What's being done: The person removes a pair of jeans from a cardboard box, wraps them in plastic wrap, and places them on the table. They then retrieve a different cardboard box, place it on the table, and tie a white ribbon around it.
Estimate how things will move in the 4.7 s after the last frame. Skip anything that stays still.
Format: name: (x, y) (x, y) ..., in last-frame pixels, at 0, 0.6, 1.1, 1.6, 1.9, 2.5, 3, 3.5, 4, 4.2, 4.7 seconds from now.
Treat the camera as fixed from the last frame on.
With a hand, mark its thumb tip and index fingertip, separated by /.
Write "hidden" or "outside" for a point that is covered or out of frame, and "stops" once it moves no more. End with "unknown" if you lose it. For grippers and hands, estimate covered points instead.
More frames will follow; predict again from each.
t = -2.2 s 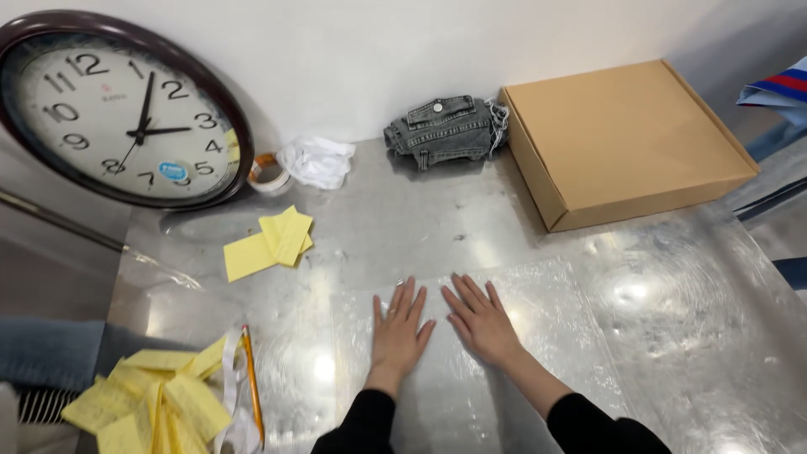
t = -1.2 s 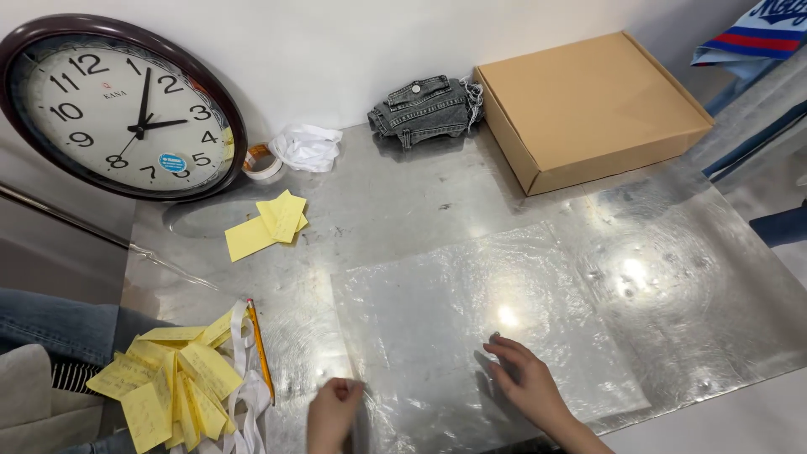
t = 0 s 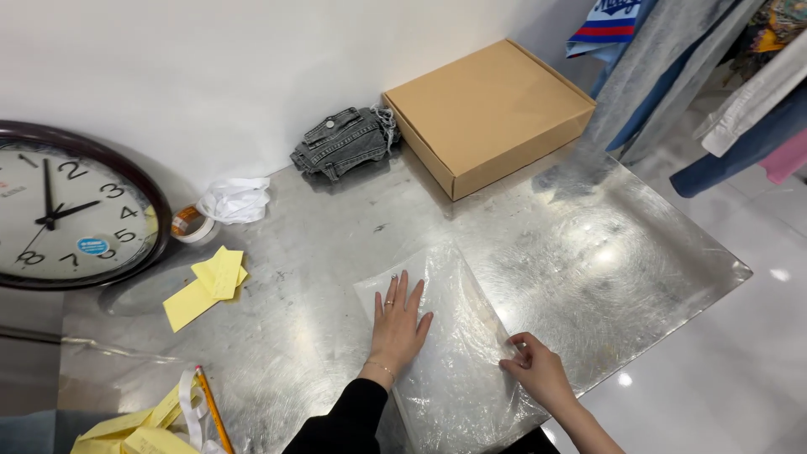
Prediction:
clear plastic bag: (451, 353) (440, 350) (394, 325) (378, 333) (375, 335) (382, 333) (423, 336) (545, 253) (551, 212) (555, 207) (569, 212)
left hand: (429, 313)/(420, 284) (406, 307)/(394, 280) (343, 307)/(320, 293) (349, 408)/(321, 413) (385, 397)/(363, 367) (323, 420)/(319, 408) (350, 394)/(351, 398) (486, 300)/(482, 305) (502, 261)/(493, 265) (490, 263)/(483, 263) (441, 337)/(425, 326)
right hand: (503, 365)/(507, 349) (454, 383)/(452, 343) (501, 383)/(514, 361) (460, 359)/(472, 318) (386, 398)/(376, 364) (469, 341)/(480, 317) (502, 316)/(508, 320) (624, 245)/(627, 249) (618, 194)/(623, 194) (629, 202)/(631, 192) (602, 277)/(591, 274)

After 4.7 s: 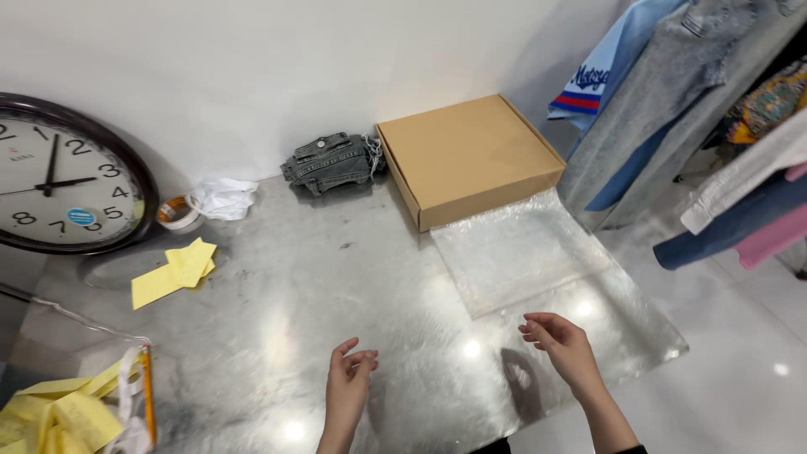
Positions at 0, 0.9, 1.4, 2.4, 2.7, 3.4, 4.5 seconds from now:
left hand: (369, 354)/(360, 342) outside outside unknown
right hand: (532, 324)/(524, 320) outside outside unknown

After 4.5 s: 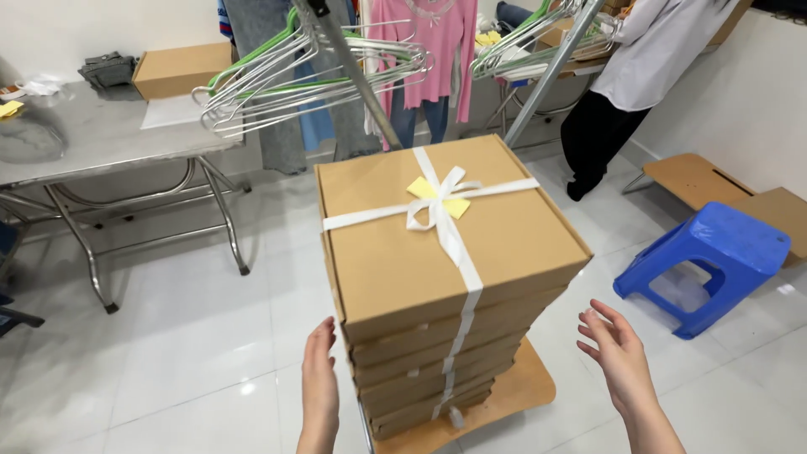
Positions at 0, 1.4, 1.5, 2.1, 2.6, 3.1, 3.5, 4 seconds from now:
flat cardboard gift box: (450, 230) (212, 377) (142, 410) (62, 336) (44, 255) (49, 181) (50, 144) (53, 122)
white ribbon: (440, 202) (174, 359) (97, 392) (32, 321) (20, 241) (33, 165) (40, 131) (46, 111)
yellow paper note: (439, 198) (174, 352) (95, 385) (33, 317) (22, 239) (36, 164) (43, 130) (49, 111)
left hand: (322, 333)/(334, 320) outside outside outside outside outside outside outside
right hand: (591, 315)/(590, 305) (367, 291)/(367, 287) (314, 306)/(318, 303) (206, 261)/(209, 267) (160, 204)/(167, 210) (155, 169)/(160, 173) (143, 149)/(148, 152) (120, 124)/(128, 133)

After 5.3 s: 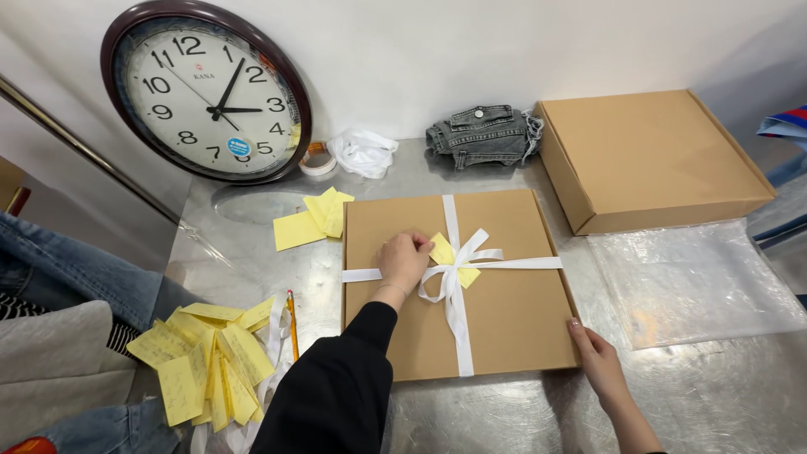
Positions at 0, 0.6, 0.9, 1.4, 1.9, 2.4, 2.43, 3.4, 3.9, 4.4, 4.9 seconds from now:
yellow paper note: (451, 259) (328, 230) (289, 221) (305, 234) stops
left hand: (428, 244)/(427, 248) (320, 257)/(316, 258) (281, 236)/(280, 238) (321, 239)/(319, 233) (442, 311)/(437, 315) (450, 310)/(437, 319) (445, 316)/(432, 326) (451, 272)/(450, 268) (456, 267)/(453, 266) (452, 266)/(450, 267) (412, 268)/(410, 264)
right hand: (573, 322)/(561, 330) (493, 273)/(490, 258) (460, 265)/(458, 252) (477, 263)/(484, 241) (483, 288)/(482, 276) (484, 291)/(483, 279) (484, 291)/(484, 279) (443, 336)/(430, 324) (484, 271)/(481, 266) (479, 277)/(485, 266) (476, 276)/(484, 263)

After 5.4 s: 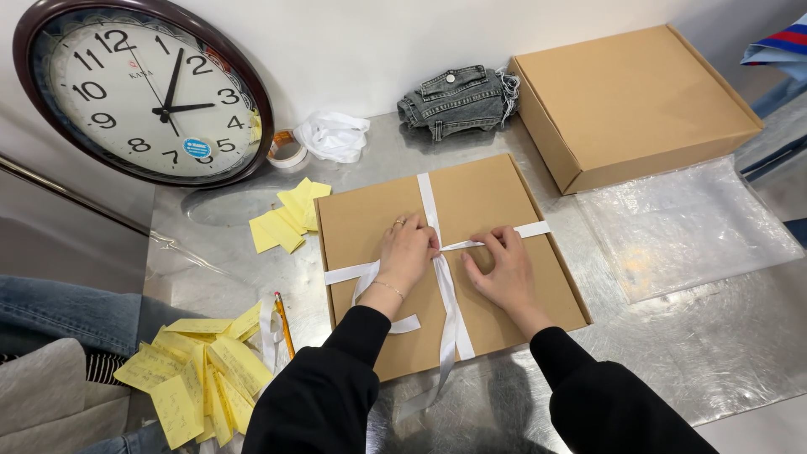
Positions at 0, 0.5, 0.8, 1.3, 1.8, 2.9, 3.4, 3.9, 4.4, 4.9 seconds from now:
white ribbon: (439, 252) (437, 251) (426, 255) (422, 258) (423, 258) (419, 259) (429, 278) (453, 307) (451, 305) (442, 309)
left hand: (437, 253)/(433, 250) (436, 250)/(432, 251) (422, 256)/(418, 257) (410, 254)/(409, 251) (419, 258)/(415, 259) (418, 259)/(413, 260) (424, 282)/(423, 283) (451, 311)/(450, 305) (446, 307)/(442, 310) (431, 312)/(425, 315)
right hand: (467, 257)/(474, 242) (467, 257)/(474, 241) (467, 257)/(474, 231) (464, 258)/(475, 229) (465, 258)/(475, 229) (463, 259)/(475, 231) (484, 278)/(496, 247) (510, 301)/(517, 268) (459, 315)/(452, 303) (460, 315)/(452, 306)

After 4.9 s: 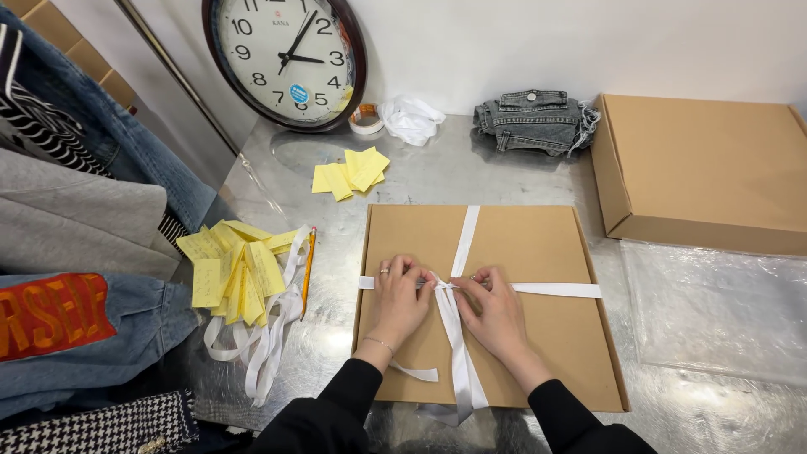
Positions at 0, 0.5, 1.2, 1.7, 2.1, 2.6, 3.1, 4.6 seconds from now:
white ribbon: (445, 286) (445, 284) (440, 285) (441, 283) (427, 282) (427, 284) (475, 280) (476, 291)
left hand: (434, 286)/(428, 286) (436, 285)/(434, 282) (421, 286)/(414, 286) (426, 285)/(424, 281) (364, 242)/(359, 240) (445, 331)/(416, 308) (445, 326)/(427, 312) (398, 312)/(412, 320)
right hand: (459, 296)/(454, 285) (459, 294)/(455, 284) (458, 295)/(454, 283) (458, 293)/(454, 282) (458, 293)/(454, 281) (453, 284)/(450, 280) (614, 253)/(627, 258) (487, 293)/(493, 264)

